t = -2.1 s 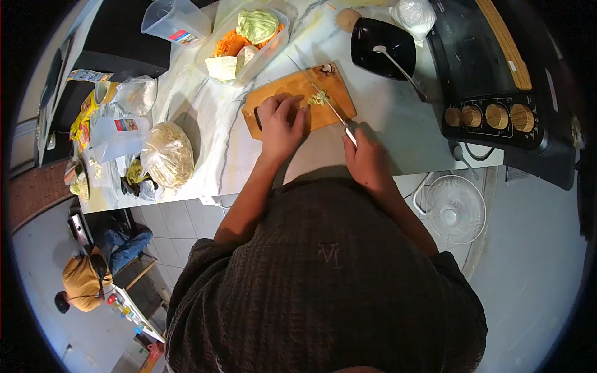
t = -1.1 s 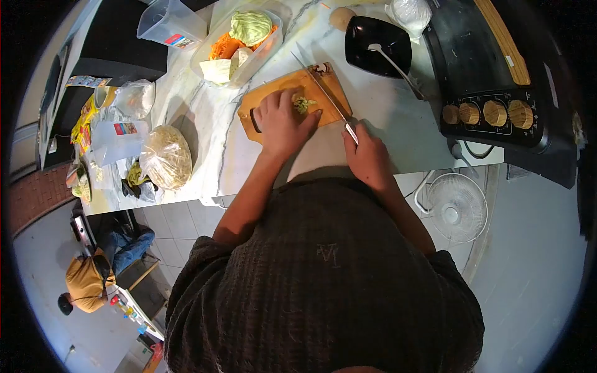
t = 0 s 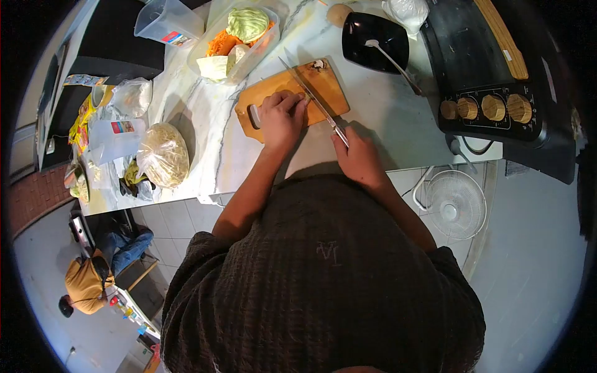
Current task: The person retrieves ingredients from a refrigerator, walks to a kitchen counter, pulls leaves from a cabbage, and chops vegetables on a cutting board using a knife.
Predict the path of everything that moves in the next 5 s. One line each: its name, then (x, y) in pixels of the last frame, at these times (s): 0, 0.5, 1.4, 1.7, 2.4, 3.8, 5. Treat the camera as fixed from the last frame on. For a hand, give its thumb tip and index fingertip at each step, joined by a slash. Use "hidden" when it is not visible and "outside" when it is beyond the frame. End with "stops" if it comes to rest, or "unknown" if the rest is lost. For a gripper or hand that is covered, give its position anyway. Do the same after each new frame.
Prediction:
kitchen knife: (317, 103) (315, 101) (317, 97) (315, 97) (310, 97) stops

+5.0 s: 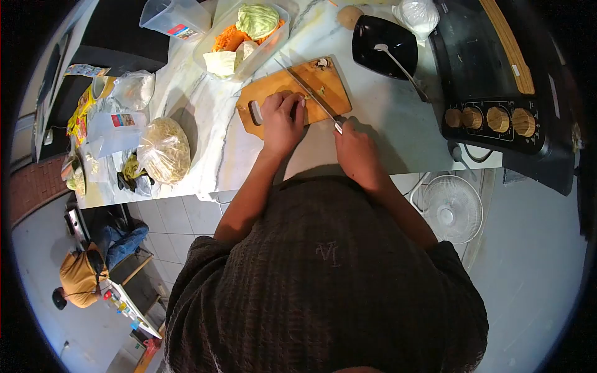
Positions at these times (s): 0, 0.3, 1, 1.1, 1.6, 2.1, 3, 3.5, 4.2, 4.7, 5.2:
kitchen knife: (313, 95) (322, 95) (314, 96) (314, 95) (317, 95) (329, 90) stops
bunch of chopped cabbage: (312, 96) (312, 96) (317, 92) (317, 92) (316, 93) (312, 95) (305, 95) (298, 103) (301, 92) (228, 23) (222, 45)
left hand: (301, 104)/(300, 98) (301, 104)/(300, 99) (307, 101)/(305, 98) (306, 102)/(305, 98) (304, 101)/(302, 96) (294, 104)/(293, 93) (304, 101)/(303, 95) (297, 114)/(299, 90) (300, 94)/(298, 94) (230, 25)/(228, 22) (216, 33)/(207, 31)
right hand: (335, 133)/(345, 134) (341, 132)/(351, 135) (334, 135)/(344, 137) (334, 133)/(344, 136) (338, 134)/(348, 135) (343, 126)/(353, 129) (347, 126)/(358, 131) (345, 126)/(357, 131) (348, 126)/(360, 131) stops

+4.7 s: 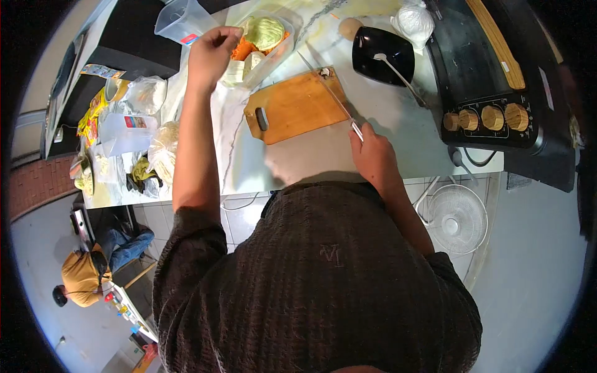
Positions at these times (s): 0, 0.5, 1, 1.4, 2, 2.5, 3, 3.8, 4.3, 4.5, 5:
kitchen knife: (334, 97) (334, 95) (331, 94) (335, 92) (326, 91) (317, 76) stops
bunch of chopped cabbage: (237, 34) (232, 53) (229, 72) stops
pale cabbage leaf: (233, 72) (233, 72) (209, 42) (257, 78) (271, 111) (306, 117) (311, 116) (309, 121) (309, 118) (311, 121) (308, 123)
left hand: (239, 36)/(238, 33) (226, 44)/(218, 41) (206, 44)/(203, 43) (241, 61)/(249, 62) (283, 119)/(278, 86) (310, 134)/(303, 88) (315, 131)/(306, 114) (301, 122)/(304, 109) (295, 106)/(305, 103) (300, 118)/(306, 111) (305, 122)/(304, 108)
right hand: (352, 132)/(363, 138) (351, 133)/(362, 136) (350, 128)/(363, 134) (349, 128)/(359, 130) (344, 129)/(352, 115) (318, 118)/(314, 98) (327, 118)/(324, 105) (326, 105)/(324, 100) (321, 105)/(319, 103) (320, 108)/(319, 103) (318, 119)/(312, 105)

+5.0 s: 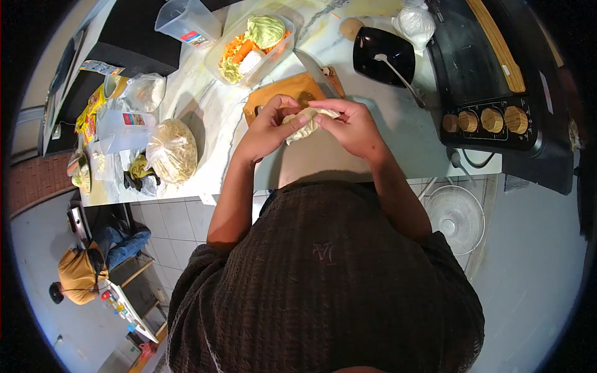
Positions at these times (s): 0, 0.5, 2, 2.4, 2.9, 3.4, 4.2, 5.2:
kitchen knife: (319, 76) (319, 76) (332, 91) (331, 90) (321, 71) (321, 71) (344, 92) (320, 89)
pale cabbage leaf: (308, 122) (302, 119) (299, 102) (286, 100) (301, 106) (310, 95) (293, 82) (301, 96)
left hand: (305, 121)/(304, 107) (309, 124)/(304, 112) (301, 106)/(293, 98) (281, 87)/(291, 86) (283, 88)/(304, 93) (308, 104)/(310, 99) (289, 111)/(294, 99) (299, 99)/(297, 94)
right hand: (318, 118)/(312, 105) (316, 116)/(313, 105) (342, 127)/(353, 127) (340, 128)/(351, 120) (324, 110)/(334, 102) (323, 113)/(322, 107) (356, 122)/(363, 117) (342, 135)/(342, 122)

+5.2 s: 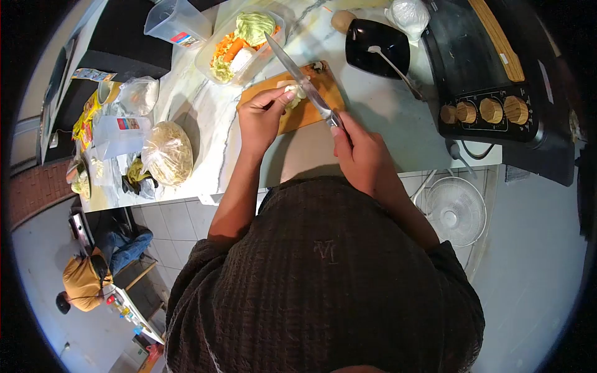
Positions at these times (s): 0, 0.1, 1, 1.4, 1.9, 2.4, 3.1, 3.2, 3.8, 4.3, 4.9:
kitchen knife: (306, 85) (308, 88) (314, 87) (315, 89) (316, 91) (320, 91) (316, 92) (316, 91) (315, 93) (314, 95) (331, 82)
left hand: (291, 95)/(289, 90) (290, 96)/(289, 90) (291, 95)/(291, 91) (287, 90)/(289, 88) (281, 85)/(284, 85) (289, 87)/(292, 83) (291, 91)/(282, 79) (290, 94)/(282, 81) (291, 98)/(290, 86) (291, 100)/(290, 87) (278, 92)/(280, 83)
right hand: (335, 131)/(335, 117) (336, 132)/(337, 117) (332, 127)/(339, 126) (333, 129)/(334, 117) (335, 131)/(340, 125) (335, 131)/(341, 122) (334, 132)/(339, 118) (336, 132)/(339, 116) (339, 132)/(340, 116) (337, 132)/(338, 115) (342, 117)/(348, 110)

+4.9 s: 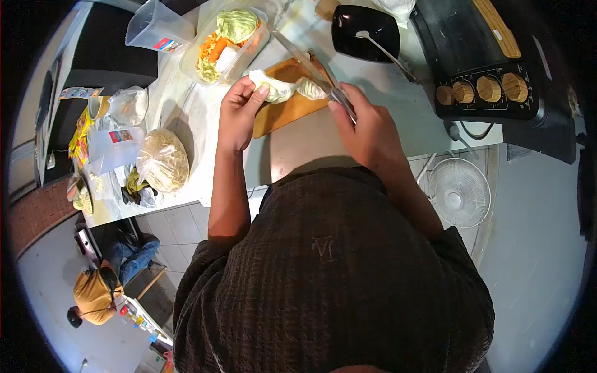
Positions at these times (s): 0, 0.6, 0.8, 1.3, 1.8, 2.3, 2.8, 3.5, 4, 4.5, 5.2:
kitchen knife: (313, 72) (280, 52) (285, 48) (318, 33) (310, 37) (311, 53) (311, 61) (313, 62) (307, 60) (302, 53) (302, 53)
pale cabbage leaf: (272, 88) (266, 97) (249, 89) (205, 48) stops
narrow strip of cabbage leaf: (312, 90) (297, 94) (301, 92) (307, 93) (286, 90) (283, 95) (281, 98) (282, 92) (281, 94) (274, 100) (272, 100)
left hand: (265, 88)/(266, 78) (244, 85)/(253, 79) (224, 80)/(228, 74) (262, 79)/(248, 66) (282, 101)/(274, 81) (277, 104)/(274, 89) (284, 104)/(276, 90) (271, 99)/(270, 91) (272, 106)/(273, 94) (271, 110)/(270, 100) (269, 106)/(265, 96)
right hand: (333, 107)/(339, 99) (293, 99)/(305, 87) (298, 98)/(311, 88) (299, 83)/(318, 76) (301, 88)/(314, 82) (317, 99)/(331, 95) (317, 103)/(333, 103) (330, 95)/(339, 93) (320, 96)/(327, 81) (286, 104)/(285, 100) (284, 99)/(283, 92)

